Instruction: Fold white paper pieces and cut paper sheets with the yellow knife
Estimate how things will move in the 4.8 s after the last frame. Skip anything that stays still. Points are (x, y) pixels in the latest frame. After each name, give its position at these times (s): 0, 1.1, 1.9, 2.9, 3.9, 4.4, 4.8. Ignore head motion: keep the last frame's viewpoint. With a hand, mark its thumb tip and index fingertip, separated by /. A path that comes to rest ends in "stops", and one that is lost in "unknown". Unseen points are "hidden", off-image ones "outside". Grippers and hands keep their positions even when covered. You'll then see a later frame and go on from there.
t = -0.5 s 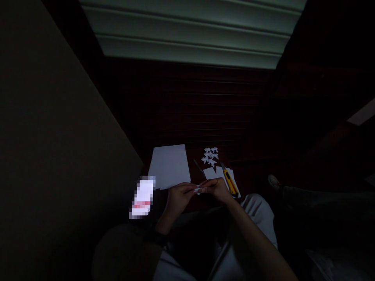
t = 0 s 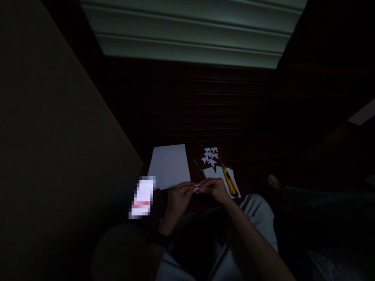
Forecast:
right hand: (201, 190)/(201, 188) (201, 190)/(202, 189) (202, 189)/(203, 190) (203, 190)/(206, 187) (203, 191)/(204, 188) (203, 190)/(205, 187) (203, 188)/(207, 184)

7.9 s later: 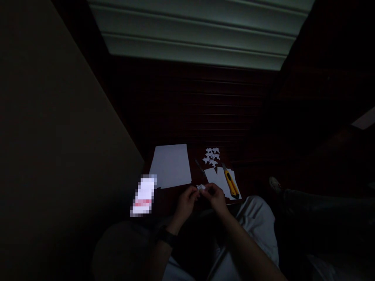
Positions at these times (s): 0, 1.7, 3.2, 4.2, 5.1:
right hand: (203, 190)/(204, 187) (202, 193)/(205, 192) (204, 188)/(203, 191) (200, 191)/(198, 197) (202, 191)/(200, 198)

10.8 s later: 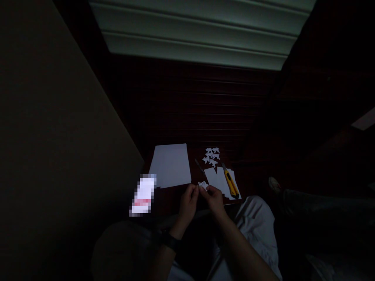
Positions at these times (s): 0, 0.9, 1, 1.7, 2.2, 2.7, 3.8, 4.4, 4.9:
small folded white paper piece: (203, 186) (201, 186) (202, 186) (202, 192) (199, 194) (200, 191) (198, 185) (195, 188) (194, 190)
left hand: (198, 189)/(200, 193) (202, 189)/(203, 186) (202, 190)/(203, 186) (201, 191)/(200, 193) (199, 189)/(198, 192) (200, 188)/(200, 188) (198, 189)/(197, 189) (194, 189)/(194, 191) (180, 190)/(180, 187)
right hand: (202, 189)/(203, 193) (201, 188)/(202, 191) (201, 189)/(202, 191) (198, 198)/(200, 198) (196, 198)/(199, 200) (199, 196)/(200, 195) (201, 189)/(202, 190) (206, 179)/(206, 182) (202, 170)/(199, 162)

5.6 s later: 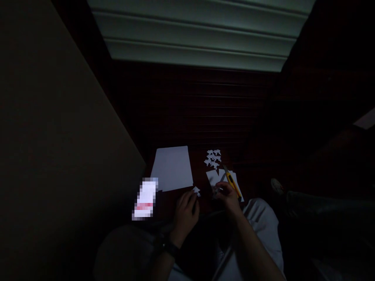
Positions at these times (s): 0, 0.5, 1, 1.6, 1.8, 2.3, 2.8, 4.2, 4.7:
thin dark pen: (220, 182) (215, 180) (212, 183) (209, 182) (208, 182) (207, 182) (203, 178) (212, 179) (211, 181)
left hand: (197, 204)/(200, 194) (208, 209)/(208, 195) (207, 209)/(207, 198) (208, 209)/(208, 199) (208, 208)/(208, 199) (208, 208)/(209, 198) (208, 207)/(207, 196) stops
right hand: (216, 193)/(218, 186) (212, 176)/(207, 182) (202, 184)/(203, 184) (203, 181)/(203, 186) (202, 182)/(203, 186) (201, 182)/(202, 186) (198, 182)/(200, 185) (205, 179)/(205, 182) (204, 181)/(205, 185)

